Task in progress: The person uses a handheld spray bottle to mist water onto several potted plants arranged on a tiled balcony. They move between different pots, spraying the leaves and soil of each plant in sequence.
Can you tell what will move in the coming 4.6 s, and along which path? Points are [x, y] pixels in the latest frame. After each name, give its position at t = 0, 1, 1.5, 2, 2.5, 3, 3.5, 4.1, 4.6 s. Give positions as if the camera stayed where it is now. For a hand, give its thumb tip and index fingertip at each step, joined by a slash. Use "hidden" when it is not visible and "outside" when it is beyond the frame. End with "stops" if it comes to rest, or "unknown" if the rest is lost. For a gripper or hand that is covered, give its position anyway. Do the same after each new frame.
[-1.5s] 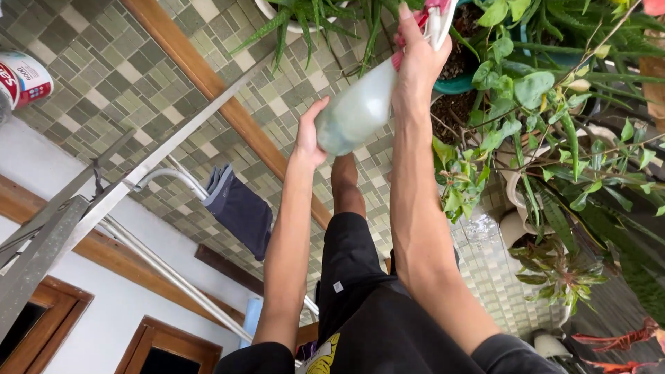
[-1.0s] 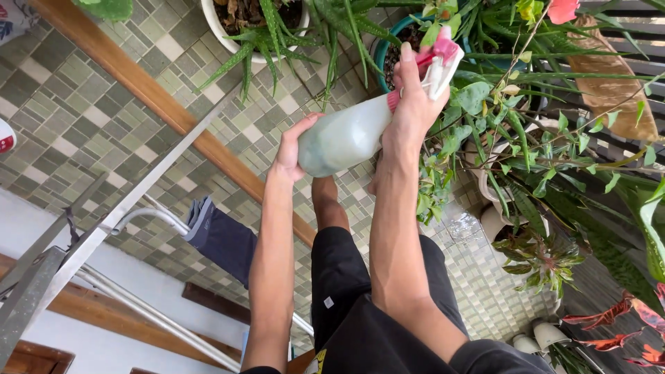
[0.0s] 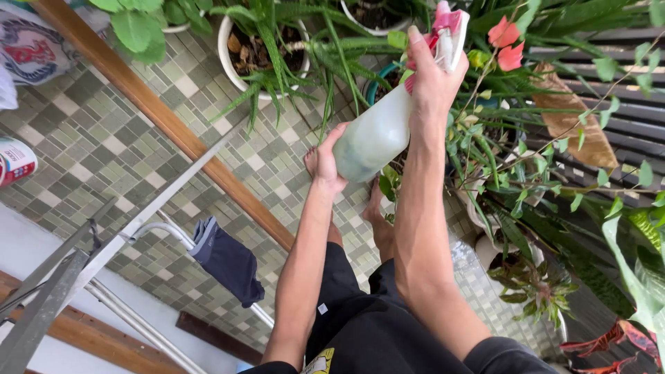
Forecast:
translucent spray bottle with pink and white trigger: [387, 121] outside outside [503, 17] [472, 50] [436, 115] [432, 145] [429, 155] [419, 157]
left hand: [342, 126]/[355, 127] [396, 11]/[422, 14] outside/[436, 10] [430, 27]/[455, 34] [409, 49]/[426, 55] [408, 109]/[414, 118] [409, 129]/[408, 140] [401, 137]/[392, 139] [379, 141]/[377, 145]
right hand: [413, 32]/[425, 42] outside outside outside outside [487, 20]/[490, 40] [491, 83]/[489, 98] [492, 107]/[487, 120] [485, 111]/[483, 120]

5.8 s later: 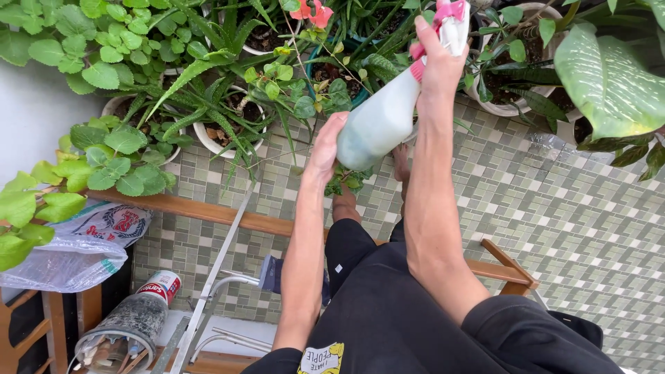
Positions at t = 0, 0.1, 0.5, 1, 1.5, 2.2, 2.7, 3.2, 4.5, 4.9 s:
translucent spray bottle with pink and white trigger: [391, 106] [402, 112] [429, 177] [429, 196] [447, 213] [409, 217] [432, 204] [463, 203] outside outside
left hand: [348, 119]/[358, 121] [361, 124]/[367, 124] [395, 176]/[402, 173] [395, 202]/[399, 198] [415, 213]/[415, 212] [386, 222]/[394, 223] [400, 202]/[404, 206] [421, 196]/[426, 195] [624, 153]/[619, 154] [647, 150]/[643, 155]
right hand: [418, 25]/[434, 20] [430, 26]/[443, 14] [440, 113]/[447, 120] [434, 154]/[445, 147] [461, 168]/[469, 171] [411, 179]/[416, 181] [450, 162]/[459, 162] [505, 159]/[512, 174] outside outside

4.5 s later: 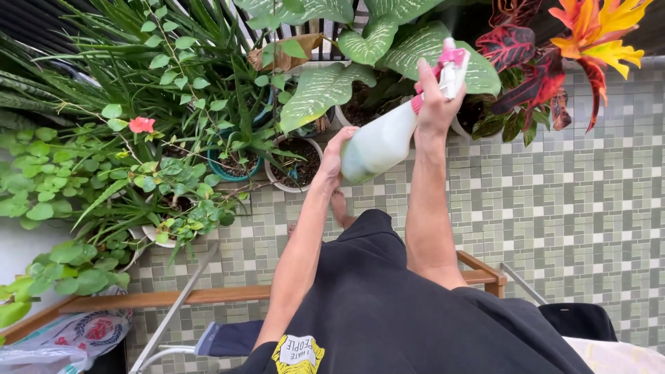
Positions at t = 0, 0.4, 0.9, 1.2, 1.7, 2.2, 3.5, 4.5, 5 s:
translucent spray bottle with pink and white trigger: [395, 129] [423, 124] [338, 156] [307, 207] [304, 231] [319, 212] [267, 219] [163, 217] [163, 244]
left hand: [351, 134]/[361, 136] [376, 126]/[385, 130] [308, 169]/[318, 165] [297, 222]/[306, 213] [309, 240]/[315, 226] [328, 217]/[335, 209] [268, 233]/[281, 222] [153, 235]/[173, 228] [163, 258]/[175, 254]
right hand: [420, 63]/[427, 66] [457, 60]/[483, 44] [329, 99]/[340, 100] [270, 174]/[281, 174] [251, 234]/[260, 223] [272, 211]/[276, 207] [210, 207]/[219, 201] [134, 185]/[139, 186] [125, 216]/[137, 213]

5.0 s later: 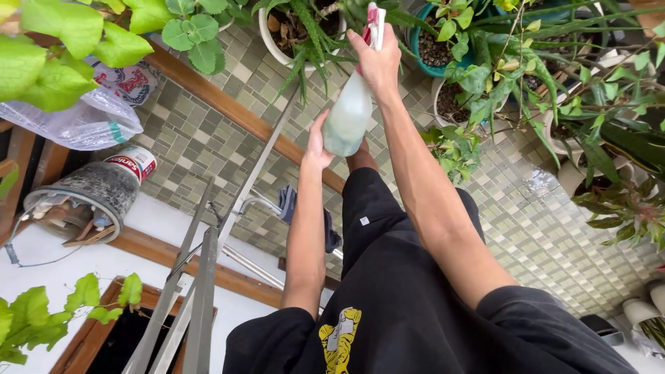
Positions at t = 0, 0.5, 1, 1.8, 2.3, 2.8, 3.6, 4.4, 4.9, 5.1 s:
translucent spray bottle with pink and white trigger: [353, 104] [350, 92] [372, 5] outside outside [362, 56] [319, 62] [301, 74] [317, 74] [333, 69]
left hand: [327, 110]/[338, 114] [321, 98]/[334, 99] [336, 24]/[356, 24] outside outside [336, 72]/[350, 73] [307, 78]/[323, 73] [295, 90]/[312, 81] [307, 91]/[324, 85] [321, 86]/[326, 87]
right hand: [353, 32]/[368, 42] [349, 15]/[360, 27] outside outside outside outside outside [254, 21]/[272, 29] [276, 20]/[286, 13] [302, 10]/[313, 12]

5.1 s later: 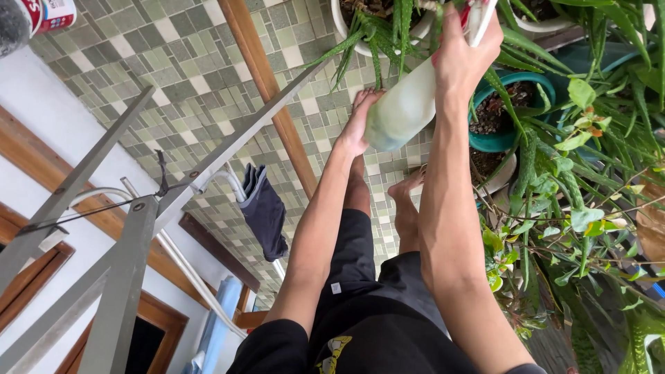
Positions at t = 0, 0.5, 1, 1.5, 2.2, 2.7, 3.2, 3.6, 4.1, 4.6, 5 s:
translucent spray bottle with pink and white trigger: [414, 93] [409, 93] [420, 134] [434, 167] [431, 170] [439, 168] [413, 143] [409, 128] [411, 131] [419, 130] [443, 132]
left hand: [378, 96]/[379, 97] [373, 92]/[390, 98] [398, 81]/[403, 70] [491, 90]/[486, 105] [492, 88]/[491, 100] [451, 82]/[476, 85] [361, 124]/[391, 119] [361, 123]/[385, 125] [364, 131]/[388, 126] [368, 124]/[393, 121] [393, 124]/[407, 115]
right hand: [447, 10]/[457, 23] [445, 1]/[443, 18] [444, 103]/[467, 75] [462, 137]/[469, 121] [459, 137]/[468, 128] [456, 144]/[467, 132] [457, 110]/[477, 76] [455, 55]/[475, 32] [453, 58]/[468, 30] [485, 52]/[489, 43] [528, 50]/[528, 33]

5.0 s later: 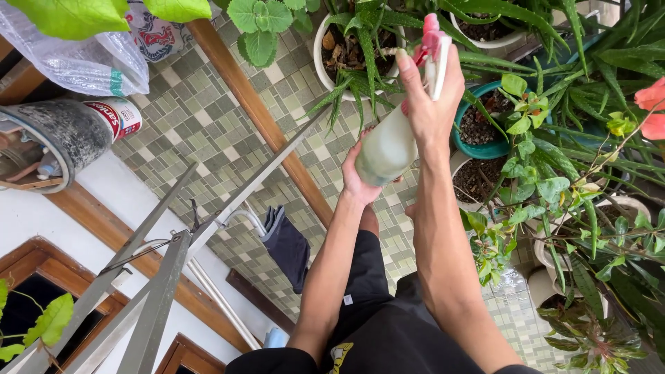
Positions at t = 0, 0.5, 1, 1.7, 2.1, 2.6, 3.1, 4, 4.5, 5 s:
translucent spray bottle with pink and white trigger: [394, 135] [361, 121] [387, 116] [369, 140] [329, 173] [344, 178] [349, 195] [366, 220] [361, 214] [355, 216]
left hand: [361, 141]/[375, 132] [331, 131]/[359, 124] [349, 121]/[376, 119] [339, 147]/[368, 152] [313, 182]/[333, 177] [326, 183]/[346, 178] [332, 198]/[350, 193] [352, 222]/[374, 215] [346, 218]/[370, 209] [342, 217]/[364, 208]
right hand: [406, 57]/[419, 47] [341, 39]/[364, 45] [404, 23]/[414, 33] [371, 65]/[385, 70] [303, 117]/[317, 117] [319, 126]/[340, 129] [330, 153]/[349, 159] [346, 193]/[360, 190] [338, 184]/[355, 185] [331, 185]/[343, 186]

